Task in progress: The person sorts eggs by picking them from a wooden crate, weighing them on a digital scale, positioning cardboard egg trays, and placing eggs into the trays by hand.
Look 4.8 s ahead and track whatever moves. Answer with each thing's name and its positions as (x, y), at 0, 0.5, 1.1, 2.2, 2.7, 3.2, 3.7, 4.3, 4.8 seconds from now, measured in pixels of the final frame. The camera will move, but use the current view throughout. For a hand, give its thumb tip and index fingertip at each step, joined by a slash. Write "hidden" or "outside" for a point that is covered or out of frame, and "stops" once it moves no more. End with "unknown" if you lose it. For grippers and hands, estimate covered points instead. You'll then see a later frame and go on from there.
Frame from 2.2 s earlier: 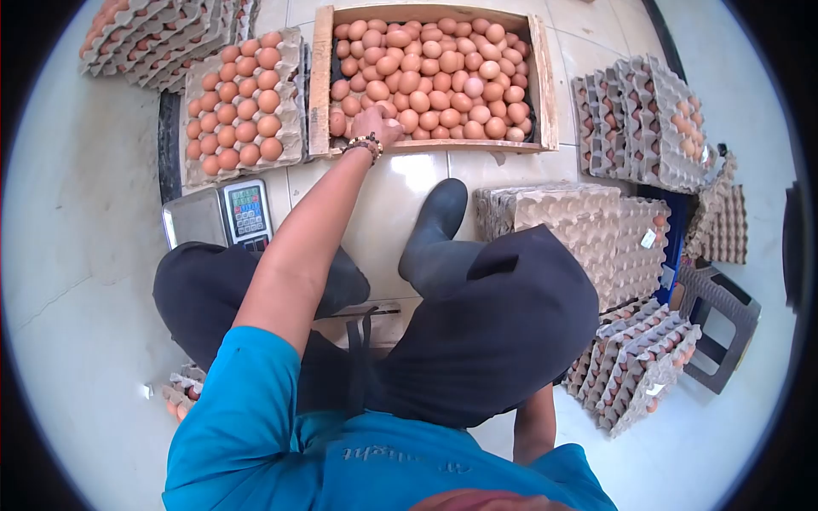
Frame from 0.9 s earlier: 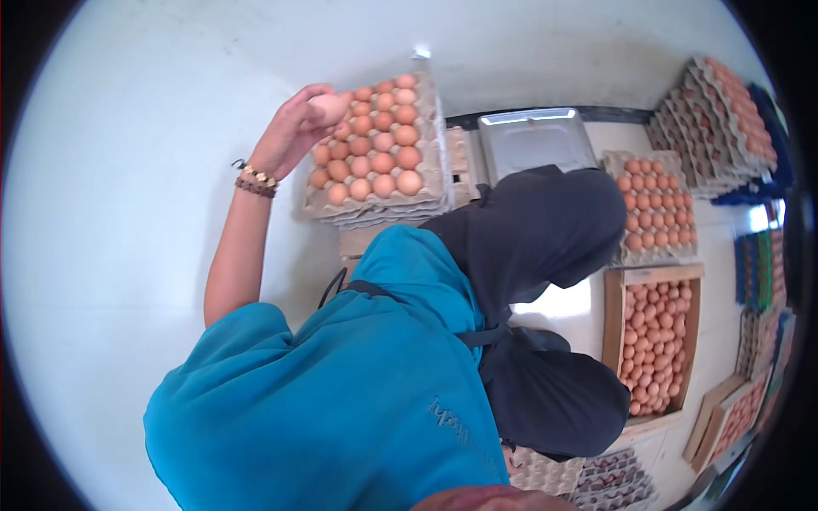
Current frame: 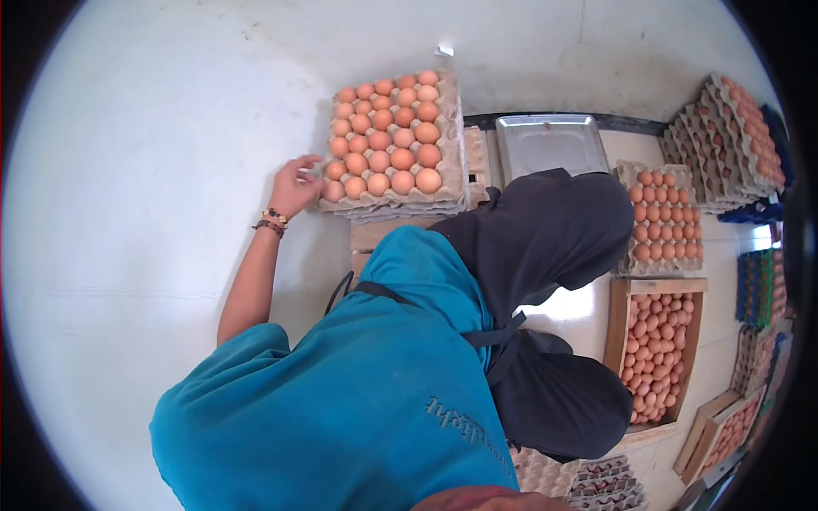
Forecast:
stained cardboard egg tray: (542, 473) (530, 483) hidden (386, 129) (390, 136) (399, 135) (407, 96) stops
left hand: (320, 181)/(319, 160) (345, 99)/(333, 90) (302, 107)/(325, 114) (321, 129)/(313, 118) (326, 141)/(320, 132) (337, 108)/(329, 84) (642, 215)/(669, 209) (707, 347)/(706, 342) (702, 309)/(707, 305)
right hand: (567, 416)/(577, 434) (585, 433)/(593, 452) unknown

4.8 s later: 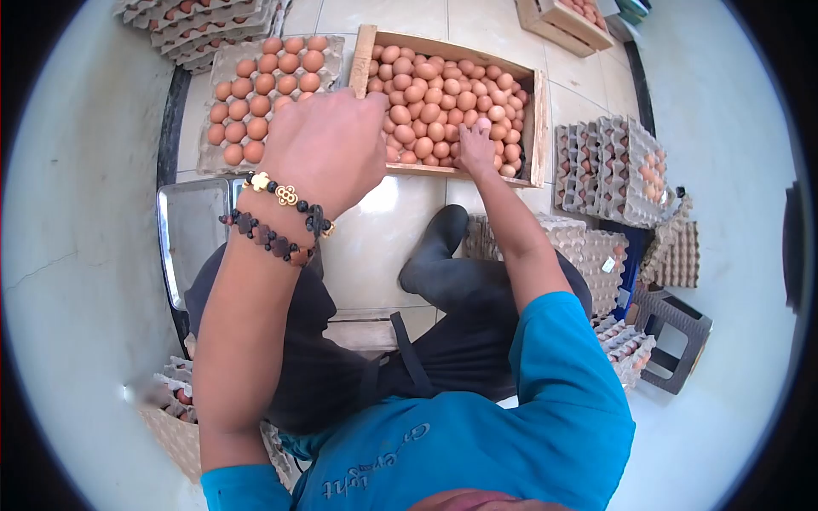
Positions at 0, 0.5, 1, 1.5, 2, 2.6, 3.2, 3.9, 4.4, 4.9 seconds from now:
brown egg: hidden hidden (471, 123) (360, 111) (285, 131) (214, 157) stops
brown egg: hidden hidden hidden hidden hidden hidden hidden (400, 111) (392, 96) (272, 81)
left hand: (372, 132)/(370, 105) (386, 130)/(362, 113) (374, 109)/(352, 101) (480, 222)/(478, 211) (485, 201)/(484, 202) (459, 176)/(457, 167) (470, 195)/(466, 182) (467, 185)/(461, 173) (473, 195)/(465, 183) (468, 180)/(466, 171)
right hand: (463, 157)/(463, 128) (459, 160)/(461, 137) (477, 122)/(470, 125) (361, 94)/(337, 95) (267, 145)/(270, 121) (216, 170)/(206, 168) (395, 127)/(397, 114) (392, 121)/(396, 108) (396, 97)/(372, 90) (251, 84)/(265, 65)

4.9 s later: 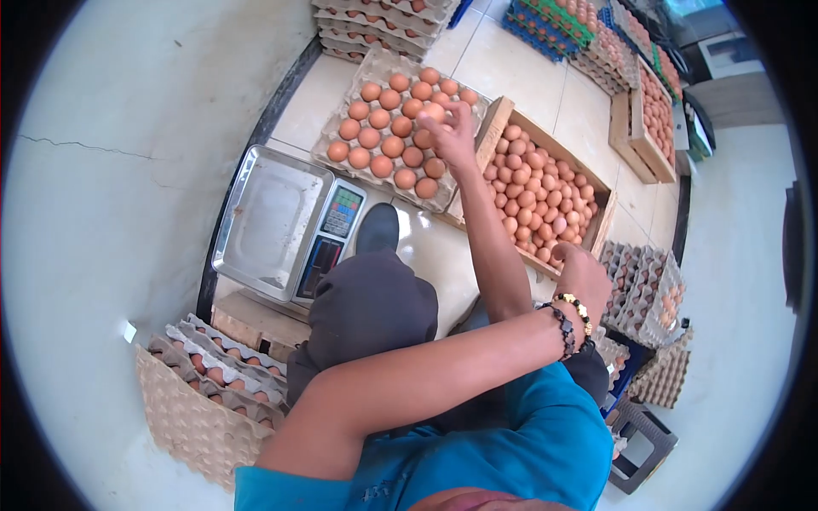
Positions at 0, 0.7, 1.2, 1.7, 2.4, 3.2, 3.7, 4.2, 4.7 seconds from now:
brown egg: (432, 114) (380, 74) stops
brown egg: hidden hidden hidden (547, 226) (145, 433) (152, 395) stops
left hand: (583, 283)/(580, 274) (582, 262)/(582, 250) (566, 204)/(569, 186) (548, 255)/(560, 212) (152, 433)/(135, 419) (159, 401)/(141, 384) (149, 393)/(130, 374) (137, 386)/(113, 371) (154, 364)/(141, 343)
right hand: (424, 110)/(440, 98) (384, 62)/(394, 61) (543, 180)/(531, 167) (598, 240)/(574, 221) (538, 192)/(517, 184) (560, 198)/(554, 193) (530, 228)/(540, 225) (509, 185)/(527, 169) (514, 177)/(530, 171)

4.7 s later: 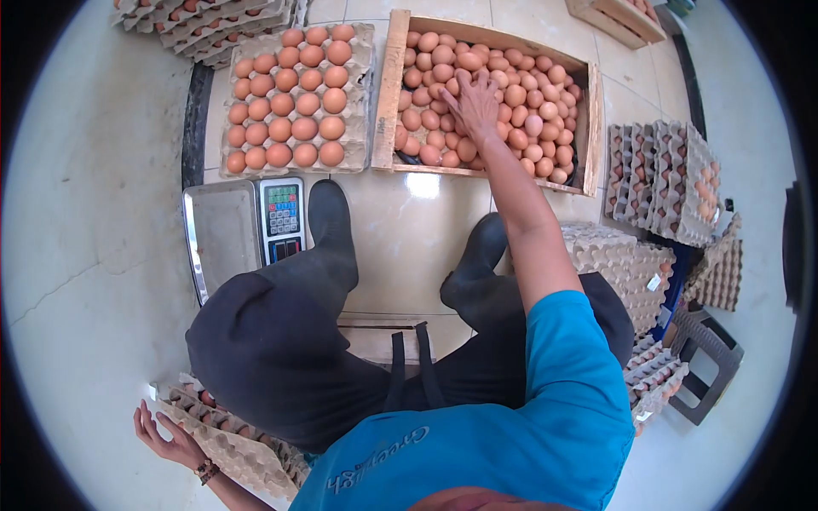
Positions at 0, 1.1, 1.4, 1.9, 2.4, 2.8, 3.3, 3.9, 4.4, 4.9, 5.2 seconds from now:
brown egg: hidden hidden (473, 62) (494, 145) (249, 360) (288, 332) (325, 342) (144, 298) (211, 86) (201, 90) (196, 92)
brown egg: hidden hidden hidden (434, 243) (322, 442) (368, 355) (379, 365) (158, 321) (222, 72) (260, 42) (255, 45)
brown egg: hidden hidden hidden outside outside (399, 491) (404, 471) (398, 325) (386, 234) (345, 148) (229, 47)
left hand: (154, 415)/(141, 403) (161, 402)/(155, 389) (153, 402)/(145, 389) (288, 407)/(237, 373) (251, 392)/(248, 315) (287, 335)/(287, 286) (383, 362)/(379, 303) (177, 291)/(166, 229) (234, 76)/(219, 63) (264, 47)/(261, 34) (182, 74)/(202, 69)
right hand: (442, 91)/(461, 76) (450, 93)/(465, 85) (485, 64)/(476, 74) (545, 98)/(469, 174) (389, 332)/(332, 374) (406, 298)/(368, 279) (405, 286)/(380, 292) (423, 234)/(382, 229) (412, 211)/(392, 205) (397, 152)/(382, 139) (263, 45)/(277, 36)

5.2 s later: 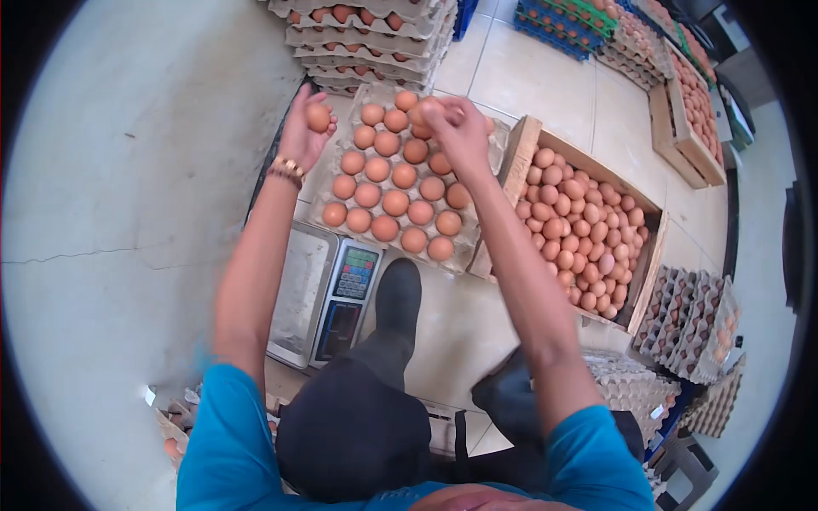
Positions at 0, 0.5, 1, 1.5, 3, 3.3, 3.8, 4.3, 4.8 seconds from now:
brown egg: (317, 116) (316, 138) (286, 172) outside (278, 199) (282, 273) (289, 280) (288, 280) (288, 273)
brown egg: (423, 112) (369, 93) (356, 114) hidden (329, 291) (364, 299) (368, 301) stops
left hand: (310, 89)/(330, 93) (298, 127)/(327, 115) (268, 172)/(291, 146) outside/(494, 499) (273, 200)/(280, 186) (284, 280)/(277, 265) (291, 286)/(277, 268) (292, 291)/(277, 266) (291, 281)/(292, 261)
right hand: (423, 110)/(435, 105) (389, 89)/(379, 80) (534, 256)/(526, 243) outside (331, 289)/(324, 273) (372, 285)/(366, 274) (380, 291)/(375, 277) stops

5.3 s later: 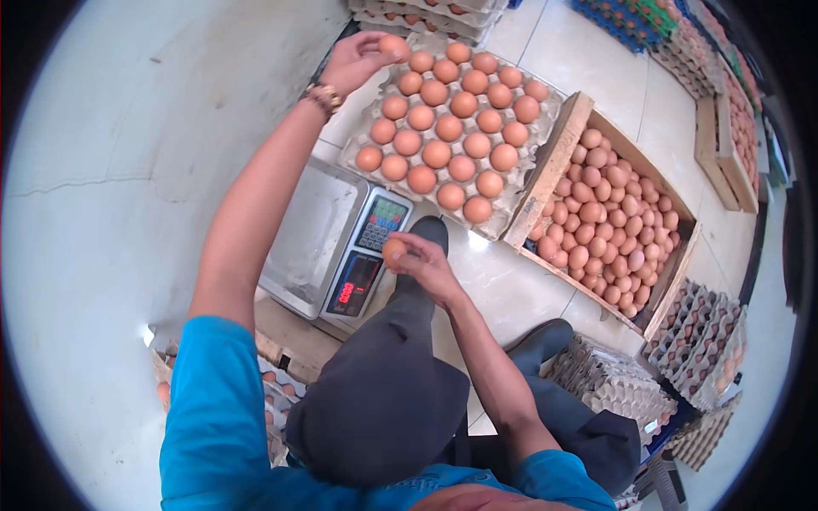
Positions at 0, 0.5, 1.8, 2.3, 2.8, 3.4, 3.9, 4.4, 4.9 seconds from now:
brown egg: (394, 49) (414, 40) hidden hidden hidden hidden hidden hidden hidden
brown egg: (395, 252) (422, 261) hidden hidden hidden hidden hidden hidden hidden
empty cardboard egg tray: (620, 387) (620, 387) (596, 409) (597, 409) (598, 405) (598, 418) (605, 417) (603, 413) (617, 426)
left hand: (398, 51)/(393, 39) (426, 48)/(418, 31) (447, 408)/(469, 371) (437, 407)/(454, 364) (427, 400)/(446, 360) (442, 399)/(455, 359) (432, 398)/(446, 356) (451, 416)/(469, 376) (583, 445)/(582, 434)
right hand: (396, 255)/(389, 237) (426, 259)/(414, 249) (590, 439)/(606, 438) (589, 443)/(602, 445) (591, 443)/(602, 446) (594, 451)/(608, 452) (569, 436)/(575, 435) (570, 430)/(571, 427) (590, 460)/(590, 458)

